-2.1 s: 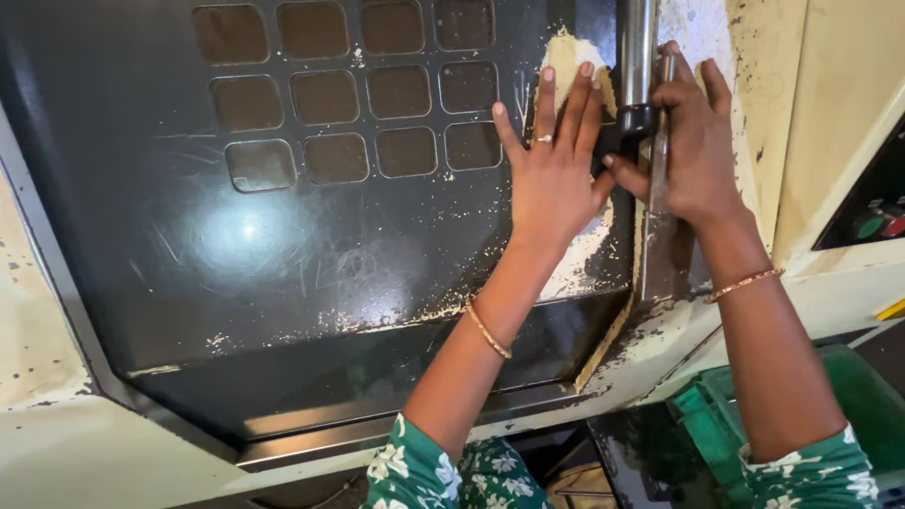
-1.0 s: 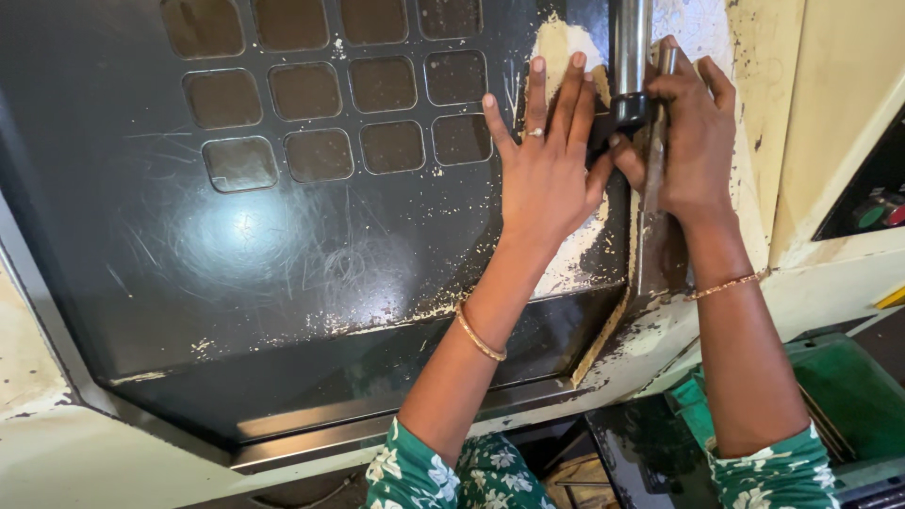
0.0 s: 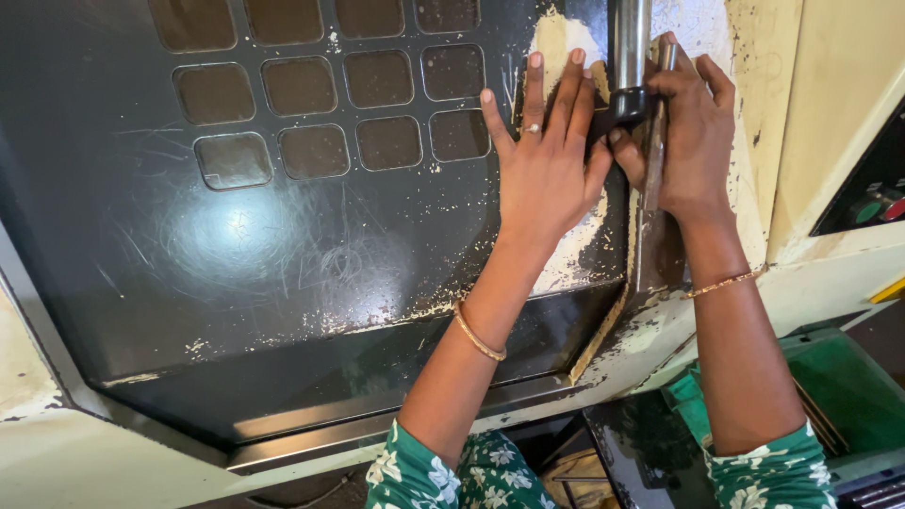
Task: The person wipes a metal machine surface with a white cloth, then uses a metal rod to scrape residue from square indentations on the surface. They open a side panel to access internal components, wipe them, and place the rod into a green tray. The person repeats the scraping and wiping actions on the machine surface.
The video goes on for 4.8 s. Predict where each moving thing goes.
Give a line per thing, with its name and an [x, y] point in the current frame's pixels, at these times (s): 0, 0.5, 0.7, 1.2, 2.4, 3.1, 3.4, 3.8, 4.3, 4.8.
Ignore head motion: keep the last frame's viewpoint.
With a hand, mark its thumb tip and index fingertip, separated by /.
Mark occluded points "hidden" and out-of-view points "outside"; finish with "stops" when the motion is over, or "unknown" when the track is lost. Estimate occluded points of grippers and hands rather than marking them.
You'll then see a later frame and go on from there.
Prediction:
plain steel rod: [659, 124] [676, 128] [673, 128] [674, 130] [722, 143] [655, 171] [670, 171] [681, 171] [685, 170] [673, 157]
left hand: [598, 142]/[580, 76] [614, 142]/[600, 74] [609, 143]/[595, 78] [613, 144]/[601, 80] [659, 160]/[646, 125] [592, 183]/[579, 155] [596, 186]/[583, 157] [606, 180]/[594, 156] [623, 167]/[604, 150] [611, 159]/[597, 135]
right hand: [620, 127]/[656, 90] [637, 130]/[675, 94] [635, 132]/[671, 96] [638, 134]/[673, 99] [677, 146]/[725, 106] [629, 165]/[664, 127] [644, 153]/[672, 126] [656, 148]/[679, 126] [659, 146]/[680, 126] [647, 135]/[667, 119]

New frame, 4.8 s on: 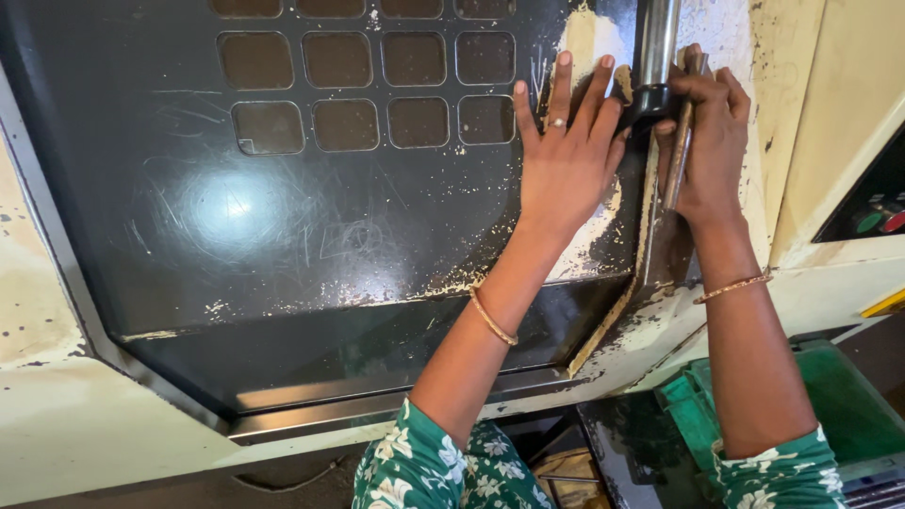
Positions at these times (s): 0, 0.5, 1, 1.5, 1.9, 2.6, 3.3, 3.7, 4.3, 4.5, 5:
dark sliding machine door with windows and handle: [383, 167] [383, 167] [383, 167] [383, 167] [383, 167] [383, 167] [383, 167] [423, 146] [391, 157] [303, 164] [247, 179]
plain steel rod: [683, 131] [695, 129] [712, 119] [715, 119] [720, 117] [708, 116] [759, 94] [792, 80] [779, 113] [767, 139] [689, 129]
left hand: [620, 131]/[608, 105] [631, 128]/[619, 103] [645, 123]/[636, 91] [647, 122]/[637, 91] [652, 117]/[640, 91] [643, 118]/[632, 92] [719, 93]/[683, 37] [722, 86]/[696, 46] [611, 116]/[573, 68] [519, 127]/[478, 85] [305, 113]/[252, 73]
right hand: [658, 107]/[680, 91] [674, 103]/[692, 90] [684, 100]/[710, 79] [688, 97]/[712, 79] [698, 91]/[719, 72] [685, 93]/[704, 79] [737, 66]/[761, 44] [785, 47]/[803, 27] [768, 81]/[786, 73] [760, 109]/[773, 95] [644, 109]/[628, 115]

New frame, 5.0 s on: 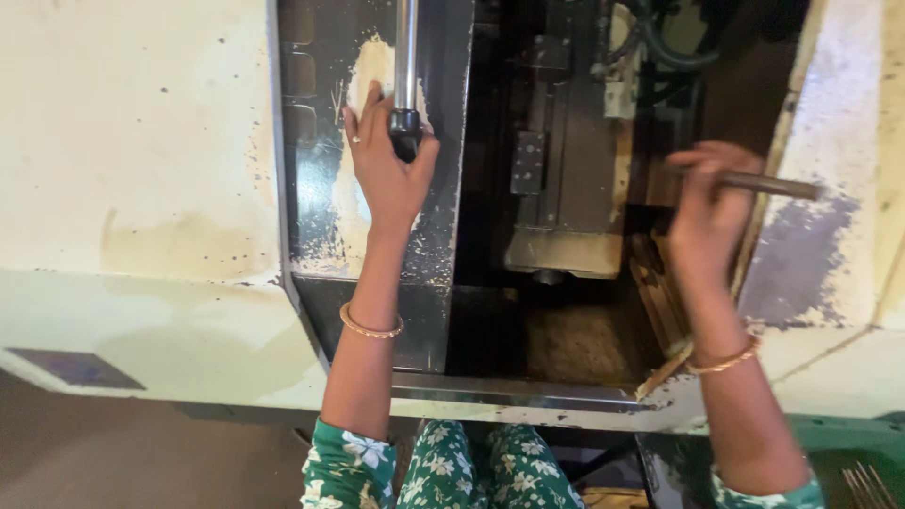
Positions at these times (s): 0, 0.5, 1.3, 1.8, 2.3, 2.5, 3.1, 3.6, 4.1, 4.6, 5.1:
dark sliding machine door with windows and handle: [361, 177] [366, 141] [391, 143] stops
plain steel rod: [749, 181] [487, 84] [486, 89] [486, 67] [492, 66] [493, 62] [499, 53] [497, 36] [508, 41] [495, 33] [498, 33]
steel rod with machined tip: hidden [467, 81] [467, 81] [467, 81] [470, 77] [477, 80] [486, 80] [505, 75] [521, 86] [501, 89] [501, 89]
left hand: [426, 132]/[394, 99] [380, 76]/[355, 31] [376, 69]/[347, 27] [385, 74]/[353, 32] [395, 72]/[362, 29] [397, 73]/[361, 28] [399, 71]/[365, 29] [407, 69]/[374, 25] [410, 68]/[376, 26] [411, 68]/[378, 29] [412, 72]/[379, 33]
right hand: [710, 160]/[696, 163] [478, 140]/[476, 154] [482, 125]/[481, 110] [469, 78]/[463, 85] [477, 68]/[468, 80] [469, 71]/[457, 80] [520, 72]/[509, 69] [496, 63]/[485, 65] [503, 94]/[511, 74] [481, 112]/[498, 79] [481, 113]/[498, 77]

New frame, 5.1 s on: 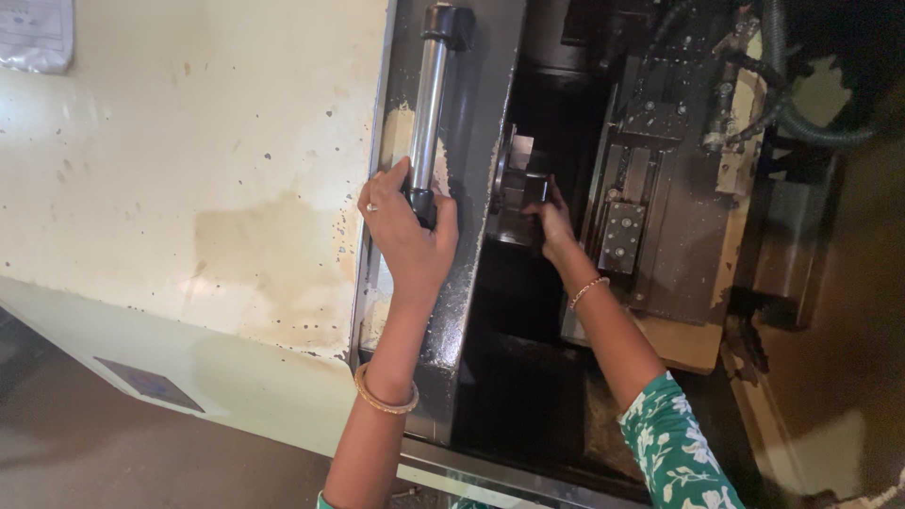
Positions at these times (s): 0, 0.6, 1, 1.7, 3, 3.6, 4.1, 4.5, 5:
dark sliding machine door with windows and handle: [427, 235] [427, 235] [427, 235] [427, 235] [410, 260] [433, 274] [535, 288] [623, 300] [697, 312]
plain steel rod: [530, 174] [530, 170] [537, 169] [546, 170] [587, 230] hidden hidden hidden hidden
steel rod with machined tip: [544, 194] [546, 192] [546, 191] [554, 192] [622, 486] outside outside outside outside
left hand: [438, 197]/[404, 165] [439, 195]/[404, 161] [443, 196]/[406, 160] [442, 192]/[410, 159] [445, 206]/[412, 200] [638, 287]/[615, 253] outside outside outside
right hand: [523, 208]/[547, 169] [528, 209]/[549, 169] [529, 209]/[551, 170] [535, 200]/[552, 166] [651, 505]/[617, 475] outside outside outside outside

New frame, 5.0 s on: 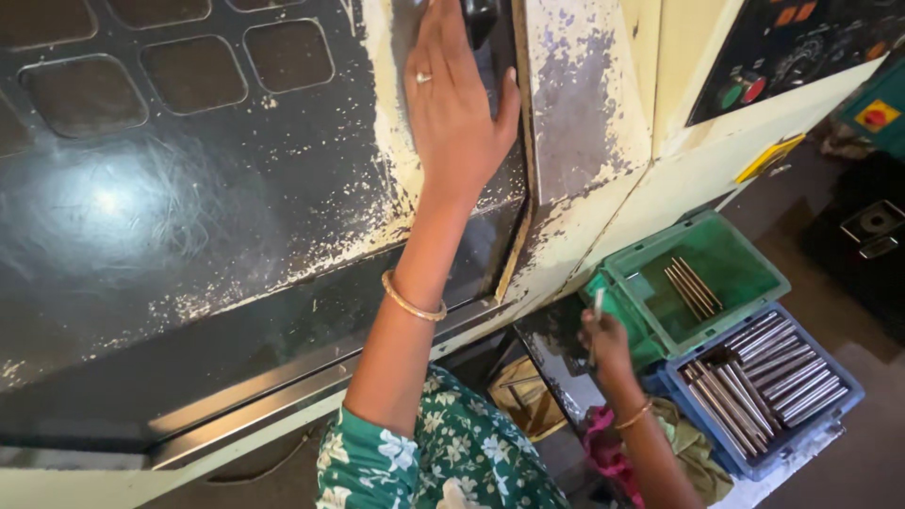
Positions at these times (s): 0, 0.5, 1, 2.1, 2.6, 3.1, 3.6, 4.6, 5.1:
steel rod with machined tip: [597, 311] [579, 350] [586, 342] [563, 358] [560, 359] [560, 358] [557, 368] [646, 286] [635, 273]
small dark metal gauge block: hidden hidden hidden [532, 347] [540, 350] [534, 349] [542, 360] [519, 360] [513, 357]
left hand: [505, 70]/outside [536, 74]/outside [555, 289]/[555, 283] [514, 319]/[530, 333] [528, 322]/[542, 336] [522, 320]/[539, 329] [532, 327]/[541, 347] [510, 322]/[523, 332] [493, 314]/[505, 327]
right hand: [584, 308]/[579, 308] [559, 362]/[583, 355] [572, 351]/[585, 346] [564, 367]/[559, 348] [565, 365]/[562, 354] [569, 359]/[560, 354] [565, 364]/[560, 367] [631, 272]/[631, 288] [602, 284]/[616, 286]

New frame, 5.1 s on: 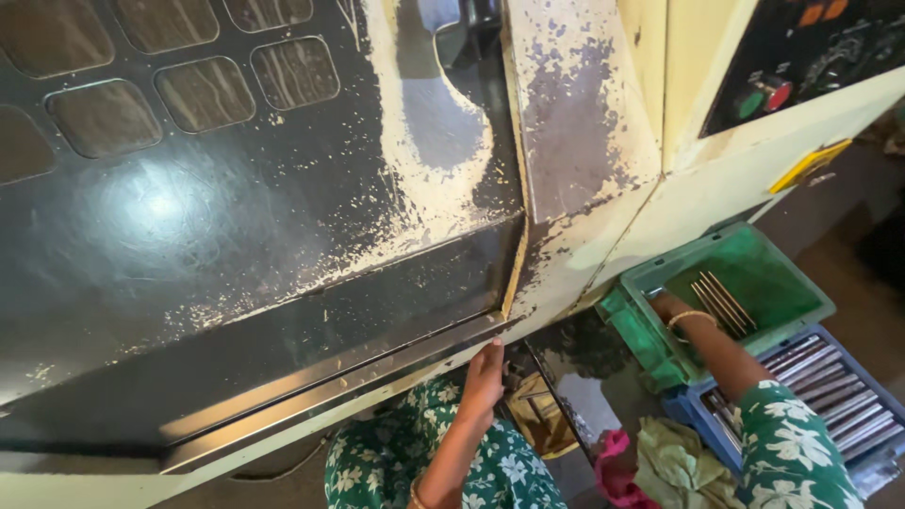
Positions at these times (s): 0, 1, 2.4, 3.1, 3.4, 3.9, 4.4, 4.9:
small dark metal gauge block: [518, 384] [507, 376] [561, 408] hidden hidden hidden hidden hidden
plain steel rod: hidden hidden hidden hidden hidden [887, 325] [465, 31] [280, 5]
left hand: [497, 338]/[511, 351] [494, 339]/[508, 354] [566, 385]/[564, 377] [579, 351]/[588, 346] [505, 301]/[518, 285] [225, 135]/[161, 63] [215, 79]/outside [227, 65]/outside
right hand: [618, 305]/[635, 308] [619, 289]/[623, 294] [684, 309]/[688, 294] [770, 409]/[816, 400] [790, 391]/[812, 403] [869, 318]/[859, 310] outside outside

